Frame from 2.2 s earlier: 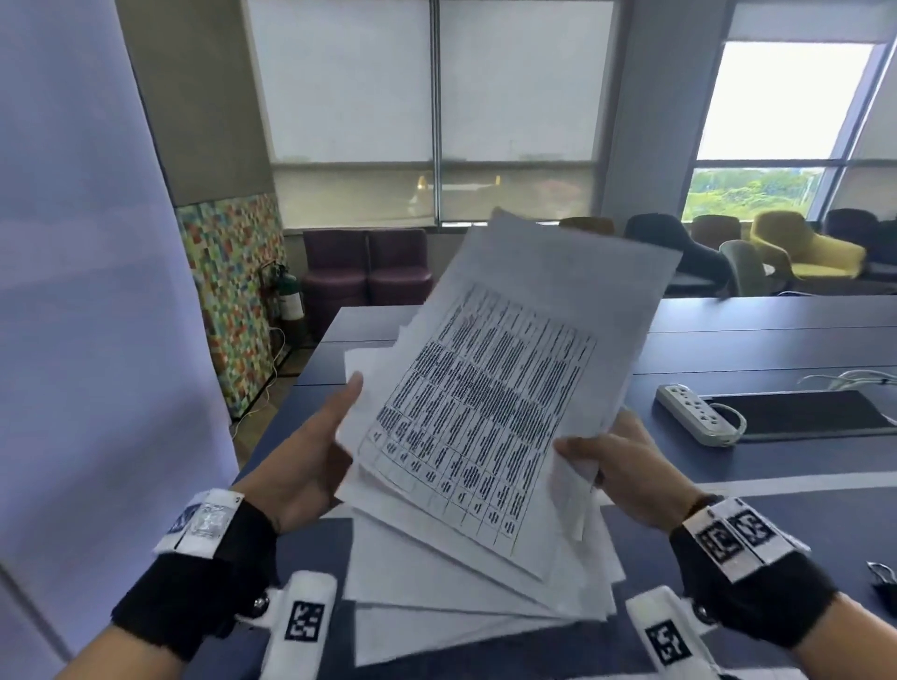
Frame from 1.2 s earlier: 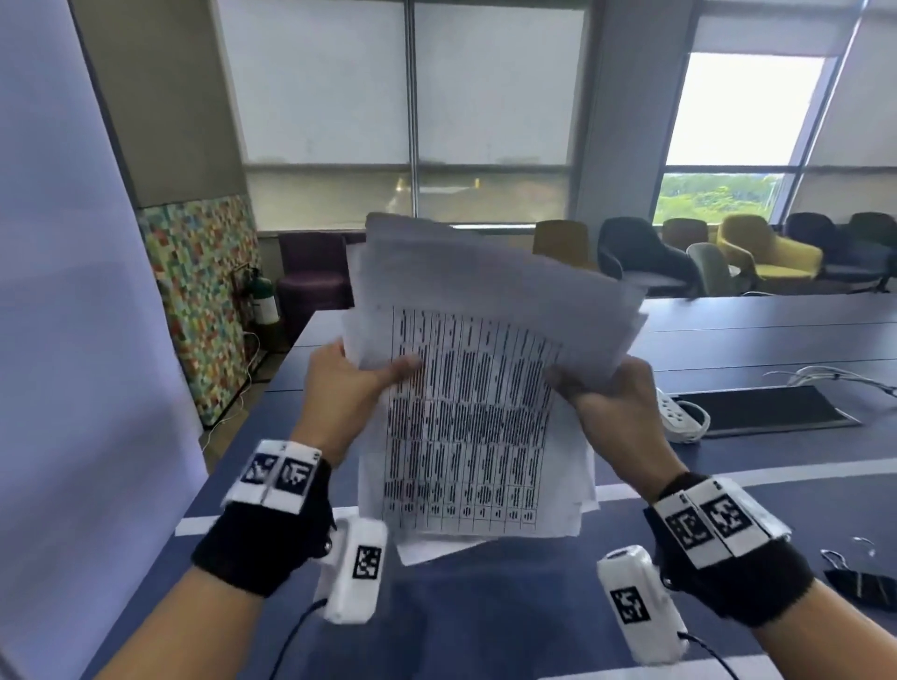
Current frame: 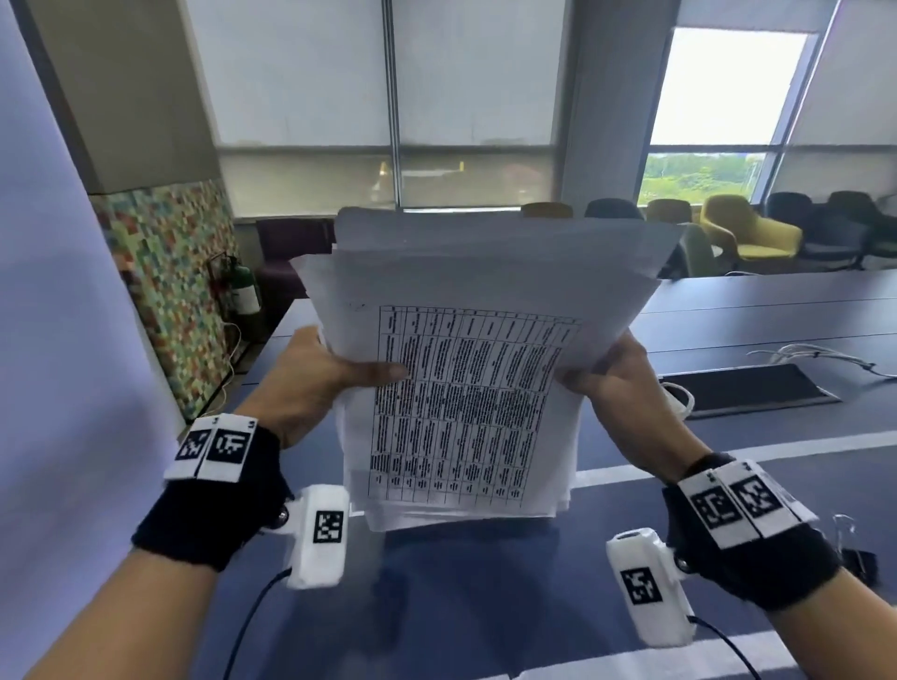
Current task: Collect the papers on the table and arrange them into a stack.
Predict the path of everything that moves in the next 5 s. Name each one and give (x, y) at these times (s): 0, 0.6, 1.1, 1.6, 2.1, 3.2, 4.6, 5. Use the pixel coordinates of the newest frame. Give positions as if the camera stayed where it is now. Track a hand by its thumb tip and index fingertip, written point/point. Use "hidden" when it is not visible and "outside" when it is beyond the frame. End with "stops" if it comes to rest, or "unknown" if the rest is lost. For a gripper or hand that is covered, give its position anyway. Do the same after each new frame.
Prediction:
stack of printed white papers: (469, 372) (478, 412) (481, 368) (479, 427) (524, 378) (464, 410) (460, 432) (456, 434)
left hand: (401, 378)/(400, 330) (421, 380)/(409, 341) (420, 327)/(406, 298) (419, 379)/(416, 346) (415, 445)/(408, 418) (377, 419)/(360, 388) (357, 433)/(351, 410) (358, 429)/(338, 397)
right hand: (559, 378)/(558, 324) (547, 377)/(571, 336) (566, 351)/(585, 327) (543, 402)/(557, 370) (600, 371)/(597, 355) (566, 411)/(576, 388) (568, 440)/(575, 407) (564, 433)/(569, 401)

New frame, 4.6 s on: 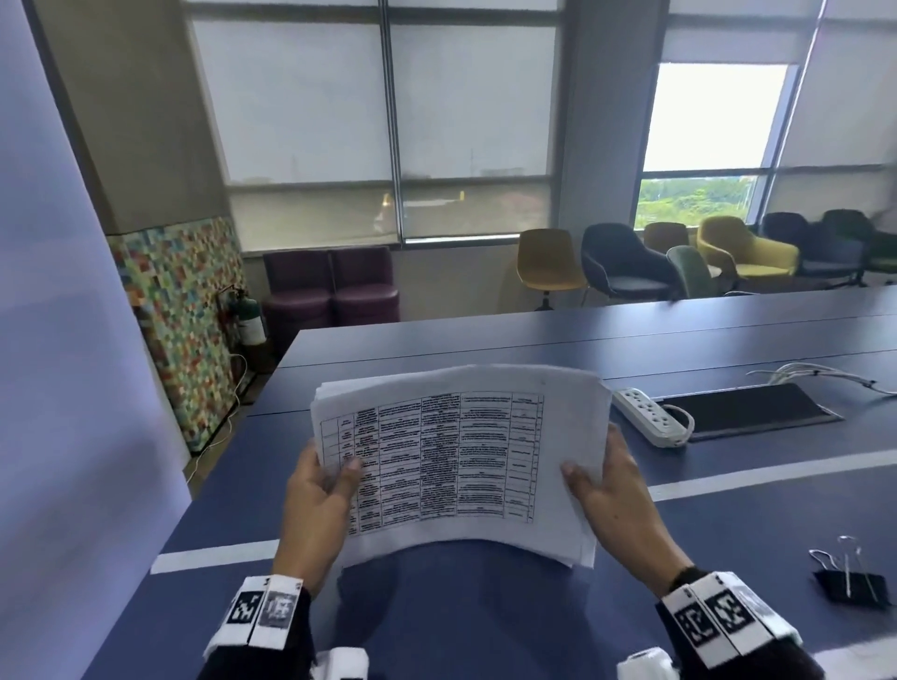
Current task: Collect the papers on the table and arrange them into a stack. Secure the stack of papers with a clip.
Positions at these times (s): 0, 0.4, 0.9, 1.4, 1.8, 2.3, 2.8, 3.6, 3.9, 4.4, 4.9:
stack of printed white papers: (460, 460) (456, 462) (469, 483) (474, 441) (466, 383) (474, 453) (471, 433) (452, 526) (487, 542) (511, 513) (523, 499)
black binder clip: (851, 583) (851, 583) (851, 583) (851, 583) (851, 583) (851, 583) (851, 583) (851, 583) (851, 583) (851, 583) (819, 568)
left hand: (359, 463)/(354, 440) (361, 459)/(341, 428) (357, 458)/(317, 409) (394, 399)/(408, 392) (380, 382)/(373, 364) (403, 434)/(385, 410) (410, 438)/(387, 412) (491, 431)/(493, 400) (493, 458)/(495, 458) (516, 445)/(488, 455) (517, 424)/(464, 441)
right hand: (566, 466)/(572, 432) (562, 459)/(565, 427) (587, 439)/(593, 445) (569, 348)/(636, 259) (555, 402)/(563, 398) (556, 448)/(552, 433) (559, 457)/(555, 449) (526, 460)/(491, 415) (558, 463)/(530, 432) (853, 559)/(847, 546) (816, 544)/(850, 559)

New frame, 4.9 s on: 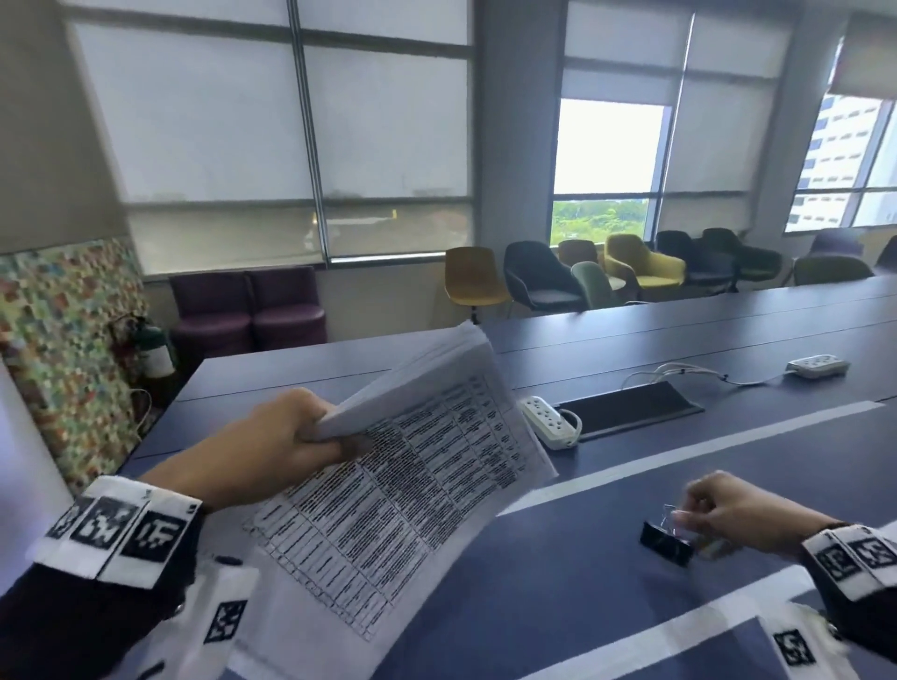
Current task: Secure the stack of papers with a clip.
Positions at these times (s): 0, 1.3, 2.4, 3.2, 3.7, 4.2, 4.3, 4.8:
stack of printed white papers: (385, 516) (364, 503) (402, 480) (383, 485) (370, 459) (390, 445) (386, 444) (355, 479)
black binder clip: (667, 543) (476, 356) (382, 335) (357, 349) (339, 303) (340, 240) (312, 238) (220, 344)
left hand: (380, 443)/(327, 465) (323, 467)/(288, 503) (351, 457)/(300, 491) (334, 447)/(290, 482) (294, 340)/(330, 296) (345, 344)/(345, 348) (310, 347)/(321, 340) (262, 470)/(282, 453)
right hand: (665, 522)/(690, 531) (518, 372)/(516, 344) (418, 300)/(399, 281) (328, 404)/(391, 389) (337, 324)/(352, 314) (349, 252)/(360, 230) (377, 269)/(408, 190) (425, 459)/(415, 459)

